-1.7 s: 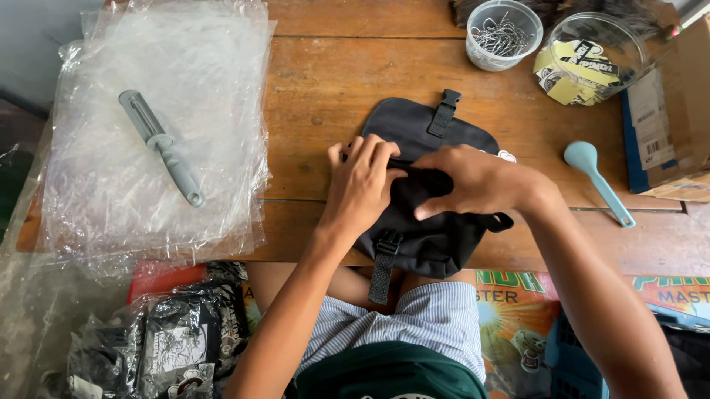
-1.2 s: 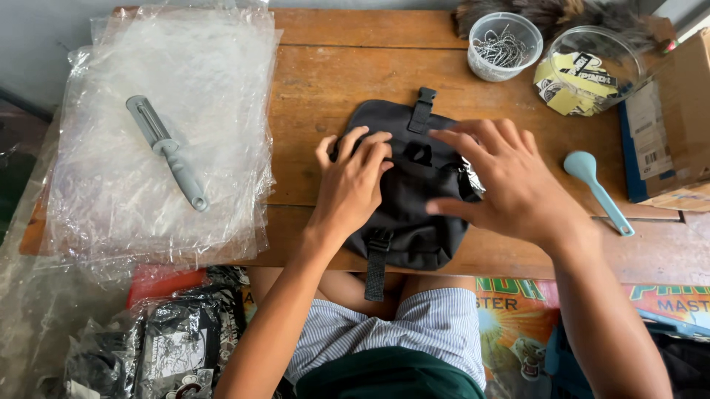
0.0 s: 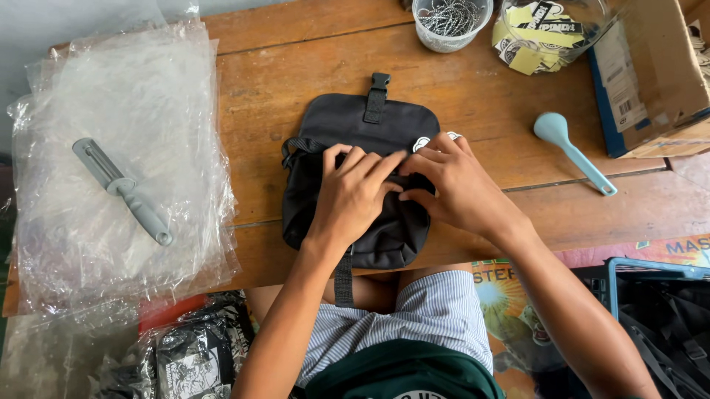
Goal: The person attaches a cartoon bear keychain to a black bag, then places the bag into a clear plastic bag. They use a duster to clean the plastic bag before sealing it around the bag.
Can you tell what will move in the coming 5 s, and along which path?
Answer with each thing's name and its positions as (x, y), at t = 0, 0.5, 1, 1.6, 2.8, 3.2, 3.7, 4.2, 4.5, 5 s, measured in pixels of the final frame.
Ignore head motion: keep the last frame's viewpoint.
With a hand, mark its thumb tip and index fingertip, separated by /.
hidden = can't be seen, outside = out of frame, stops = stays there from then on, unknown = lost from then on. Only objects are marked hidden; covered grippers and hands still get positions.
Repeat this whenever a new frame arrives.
black buckle bag: (361, 183) (370, 188) (366, 179) (363, 157) (366, 203) (359, 195) (364, 197) (357, 205) (340, 200) (317, 204)
left hand: (397, 181)/(403, 152) (404, 197)/(384, 194) (405, 182)/(395, 181) (387, 193)/(393, 186) (344, 228)/(352, 242) (382, 235)/(375, 213) (383, 224)/(377, 218) (311, 214)/(283, 173) (280, 199)/(268, 181) (282, 230)/(265, 196)
right hand: (405, 197)/(409, 175) (415, 173)/(421, 177) (427, 188)/(446, 171) (440, 180)/(424, 185) (415, 208)/(407, 209) (414, 215)/(401, 216) (424, 205)/(409, 204) (453, 200)/(430, 203) (383, 243)/(382, 198) (302, 226)/(326, 226)

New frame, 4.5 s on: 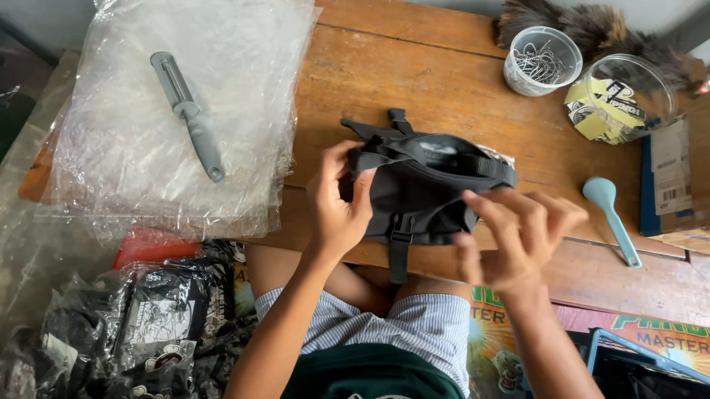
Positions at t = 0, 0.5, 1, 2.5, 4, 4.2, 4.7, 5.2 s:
black buckle bag: (424, 186) (408, 182) (412, 181) (403, 171) (408, 188) (410, 185) stops
cartoon keychain tag: (497, 155) (497, 155) (497, 155) (497, 155) (474, 118) (491, 129) (517, 150) (472, 174)
left hand: (368, 167)/(361, 148) (364, 196)/(352, 161) (370, 206)/(372, 176) (383, 161)/(377, 158) (391, 168)/(390, 120) (385, 156)/(381, 141) (389, 147)/(402, 149) (392, 178)/(436, 151)
right hand: (463, 237)/(469, 196) (392, 197)/(412, 205) (391, 212)/(424, 186) (434, 187)/(431, 159) (438, 146)/(442, 94) (471, 143)/(476, 124) (512, 144)/(526, 123) (477, 178)/(488, 159)

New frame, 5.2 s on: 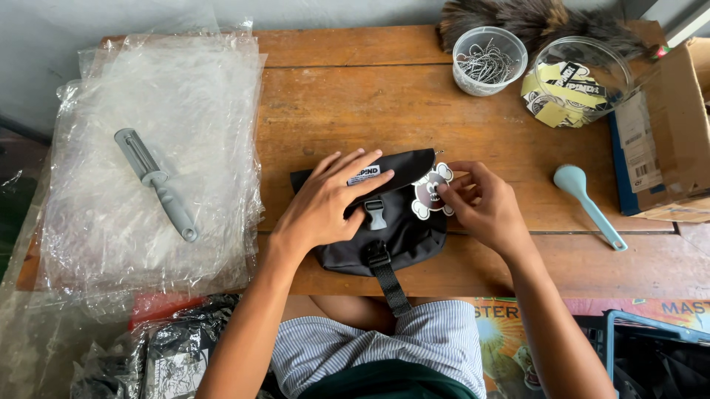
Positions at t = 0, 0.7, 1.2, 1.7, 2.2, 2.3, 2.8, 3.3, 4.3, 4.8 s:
black buckle bag: (377, 211) (364, 210) (364, 219) (367, 213) (368, 213) stops
cartoon keychain tag: (433, 191) (411, 157) stops
left hand: (357, 208)/(392, 176) (354, 218)/(374, 212) (371, 230)/(385, 229) (366, 224)/(392, 226) (375, 228)/(390, 225) (376, 227)/(390, 226) (375, 227)/(390, 224) (373, 227)/(390, 224) (380, 235)/(389, 228) (381, 233)/(377, 236)
right hand: (442, 191)/(451, 170) (358, 295)/(393, 248) (398, 266)/(408, 241) (398, 263)/(408, 239) (396, 264)/(409, 241) (395, 265)/(408, 241) (394, 262)/(409, 238) (396, 259)/(411, 239) (391, 253)/(401, 232) (386, 254)/(397, 225)

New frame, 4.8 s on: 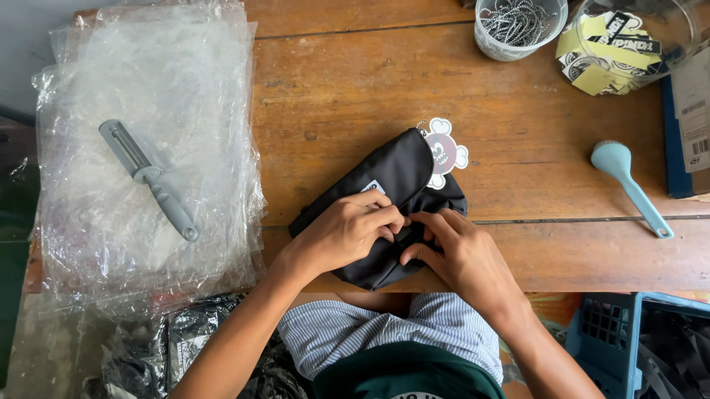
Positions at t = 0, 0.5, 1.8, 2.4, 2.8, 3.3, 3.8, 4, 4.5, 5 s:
black buckle bag: (386, 208) (388, 197) (385, 137) (388, 110) stops
grey peeler-like tool: (148, 178) (148, 178) (148, 178) (148, 178) (142, 180) (201, 141) (187, 258) (181, 262) (149, 260) (127, 270)
clear plastic bag: hidden hidden hidden hidden (109, 217) (24, 269) outside outside (59, 211) (49, 214)
left hand: (395, 229)/(390, 233) (398, 239)/(371, 171) (339, 228)/(326, 207) (142, 285)/(125, 266) (138, 284)/(135, 280) outside outside outside (97, 252)/(98, 242) outside
right hand: (401, 250)/(412, 218) (396, 241)/(413, 222) (364, 193)/(360, 153) (226, 228)/(219, 203) (176, 203)/(177, 186) (238, 199)/(241, 187) (243, 275)/(215, 250) (235, 276)/(215, 247) (187, 260)/(182, 230) (142, 308)/(124, 280)

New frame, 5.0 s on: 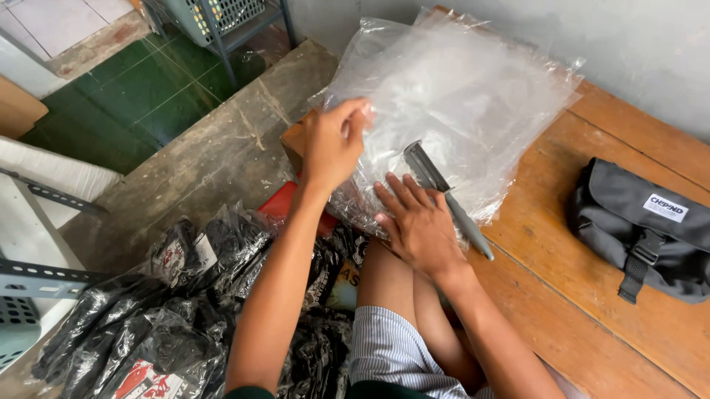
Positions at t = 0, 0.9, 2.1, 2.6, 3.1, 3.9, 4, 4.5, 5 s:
clear plastic bag: (427, 116) (420, 116) (468, 127) (452, 130) (444, 137) (248, 46) (202, 47) (237, 212) (275, 193)
clear plastic bag: hidden hidden (463, 134) (461, 135) (463, 137) (434, 137) (436, 136) (475, 141) (454, 148)
left hand: (363, 113)/(375, 104) (433, 132)/(442, 135) (390, 92)/(388, 77) (439, 207)/(451, 182) (443, 169)/(454, 163) (149, 21)/(159, 36) (98, 62)/(82, 27) (280, 182)/(299, 152) (370, 200)/(374, 195)
right hand: (377, 215)/(375, 187) (429, 158)/(449, 136) (500, 184)/(478, 187) (566, 205)/(527, 160) (477, 215)/(479, 215) (507, 221)/(502, 230) (516, 216)/(513, 224) (482, 225)/(509, 196) (449, 234)/(477, 191)

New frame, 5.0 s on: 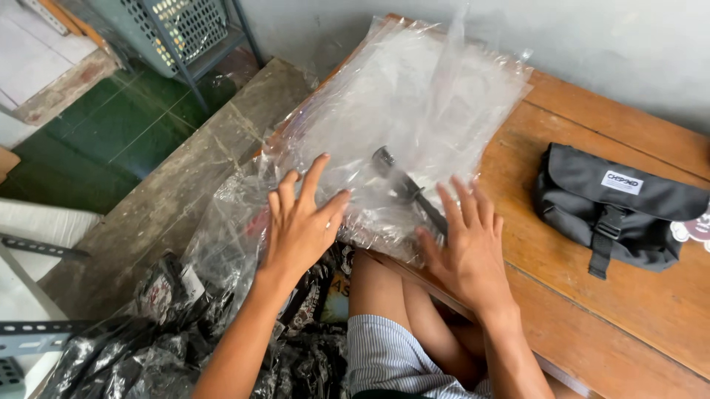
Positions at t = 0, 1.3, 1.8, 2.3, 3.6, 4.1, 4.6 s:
grey peeler-like tool: (409, 191) (473, 179) (449, 176) (409, 163) (448, 167) stops
clear plastic bag: (244, 216) (228, 211) (232, 205) (214, 185) outside outside (680, 298)
clear plastic bag: (416, 150) (456, 195) stops
left hand: (339, 211)/(343, 206) (341, 234)/(375, 205) (267, 236)/(295, 196) (228, 214)/(198, 204) outside outside (650, 365)/(693, 367)
right hand: (419, 234)/(440, 189) (508, 219)/(510, 191) (470, 210)/(480, 199) (406, 187)/(420, 157) outside outside outside/(695, 394)

